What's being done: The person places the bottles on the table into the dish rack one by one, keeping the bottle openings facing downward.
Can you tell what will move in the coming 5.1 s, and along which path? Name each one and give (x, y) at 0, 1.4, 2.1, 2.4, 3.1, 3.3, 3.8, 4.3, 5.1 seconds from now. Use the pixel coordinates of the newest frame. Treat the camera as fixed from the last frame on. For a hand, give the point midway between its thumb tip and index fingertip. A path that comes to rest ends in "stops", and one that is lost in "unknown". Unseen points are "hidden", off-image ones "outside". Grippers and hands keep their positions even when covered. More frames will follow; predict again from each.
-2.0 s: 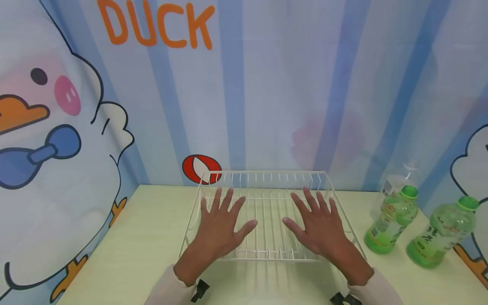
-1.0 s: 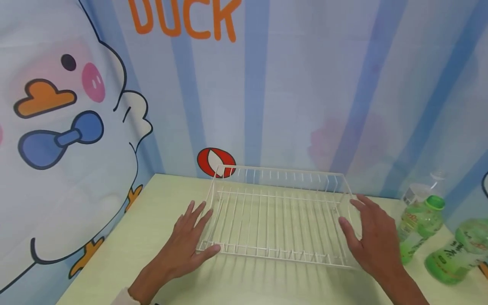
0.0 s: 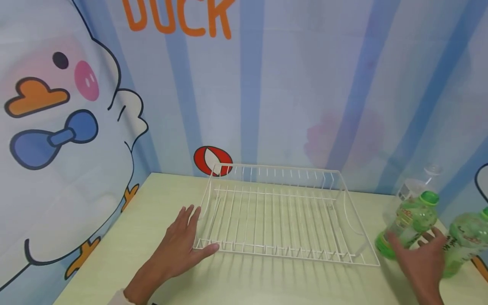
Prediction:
green tea bottle: (407, 225) (407, 196) (373, 181) (358, 181) (335, 184) (328, 185) (313, 192) (297, 207) (294, 206)
right hand: (400, 221) (388, 203) (364, 193) (356, 192) (340, 189) (335, 190) (327, 193) (310, 201) (312, 193)

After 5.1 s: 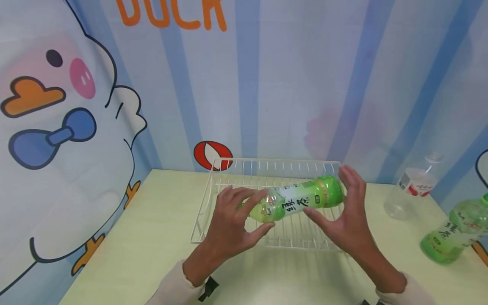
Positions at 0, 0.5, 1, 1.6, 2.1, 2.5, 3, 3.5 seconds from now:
green tea bottle: (294, 199) (294, 198) (307, 195) (335, 183) (336, 176) (338, 177) (330, 177) (326, 176)
left hand: (268, 204) (268, 203) (263, 210) (221, 221) (208, 217) (210, 217) stops
right hand: (312, 185) (316, 187) (331, 182) (355, 163) (345, 150) (343, 150) (332, 150) (325, 147)

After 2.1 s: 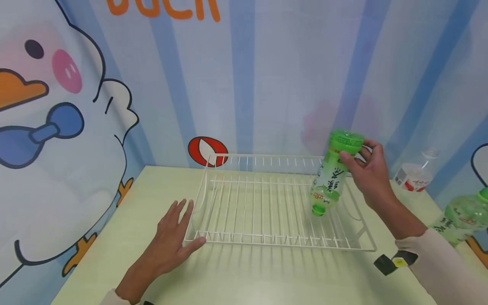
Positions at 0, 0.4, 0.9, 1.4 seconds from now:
green tea bottle: (333, 173) (334, 173) (327, 173) (323, 172)
right hand: (342, 147) (340, 146) (329, 146) (322, 142)

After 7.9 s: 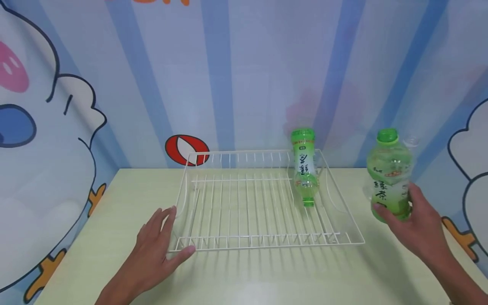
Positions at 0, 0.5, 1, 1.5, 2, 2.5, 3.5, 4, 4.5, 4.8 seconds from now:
green tea bottle: (390, 178) (366, 183) (338, 194) (292, 214) (277, 225) (268, 229) (275, 223) (276, 219) (278, 217) (286, 207)
left hand: (190, 220) (196, 212) (204, 208) (231, 214) (251, 223) (252, 228) (248, 224) (247, 225) (245, 224) (233, 227)
right hand: (374, 187) (357, 190) (338, 197) (306, 208) (296, 217) (286, 219) (303, 197) (298, 196) (299, 190) (305, 184)

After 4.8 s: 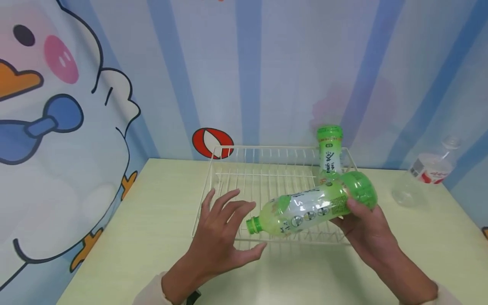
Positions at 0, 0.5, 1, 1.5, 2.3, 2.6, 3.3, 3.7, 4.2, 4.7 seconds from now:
green tea bottle: (313, 204) (329, 193) (339, 184) (341, 179) (330, 168) (322, 166) (309, 163) (306, 162) stops
left hand: (258, 220) (237, 215) (221, 206) (211, 209) (214, 210) unknown
right hand: (333, 182) (345, 169) (353, 156) (351, 154) (331, 144) (322, 140) (307, 132) (300, 131) (296, 131) (293, 131)

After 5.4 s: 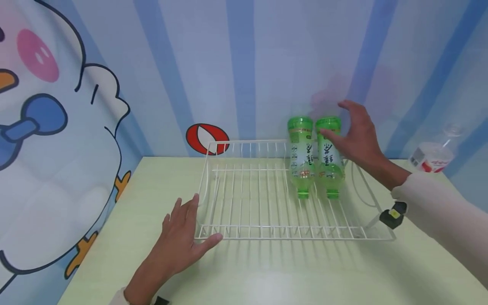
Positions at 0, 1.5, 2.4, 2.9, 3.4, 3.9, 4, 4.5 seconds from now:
clear bottle with red and white label: (428, 161) (428, 161) (424, 163) (427, 164) (426, 158) (416, 146) (414, 143) (393, 141)
right hand: (323, 119) (428, 167) (403, 170) (406, 172) (401, 166) (390, 160) (388, 158) (370, 159)

